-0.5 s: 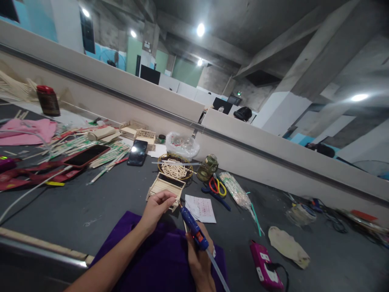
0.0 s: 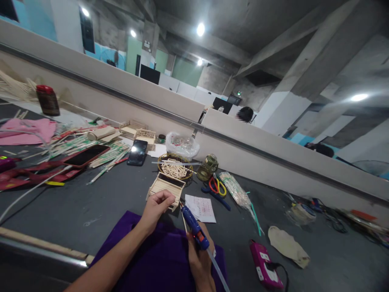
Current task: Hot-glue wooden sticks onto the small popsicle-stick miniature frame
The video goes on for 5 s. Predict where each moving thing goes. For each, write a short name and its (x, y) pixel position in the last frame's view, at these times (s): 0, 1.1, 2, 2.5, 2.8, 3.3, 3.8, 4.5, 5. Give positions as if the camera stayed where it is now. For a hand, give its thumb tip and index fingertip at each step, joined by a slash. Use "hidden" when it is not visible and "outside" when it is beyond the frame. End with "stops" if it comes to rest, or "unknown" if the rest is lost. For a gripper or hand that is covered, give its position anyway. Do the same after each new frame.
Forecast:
blue hot glue gun: (194, 225) (220, 222) (219, 228) stops
short wooden stick piece: (175, 203) hidden hidden (173, 192) (173, 193) (174, 197) (174, 202) (176, 202) (177, 203)
left hand: (175, 197)/(173, 203) (177, 197)/(175, 198) (173, 196)/(172, 191) (173, 196)/(172, 193) (175, 196)/(170, 194) (176, 203)/(172, 197) (177, 201)/(169, 199) (175, 203)/(178, 202) (175, 205)/(177, 206)
right hand: (191, 232)/(190, 225) (217, 227)/(215, 231) (199, 202)/(195, 204) (175, 190)/(172, 190) (175, 194)/(171, 193) (175, 204)/(174, 201) (176, 204)/(176, 203) (185, 199)/(181, 201) (183, 200)/(180, 203)

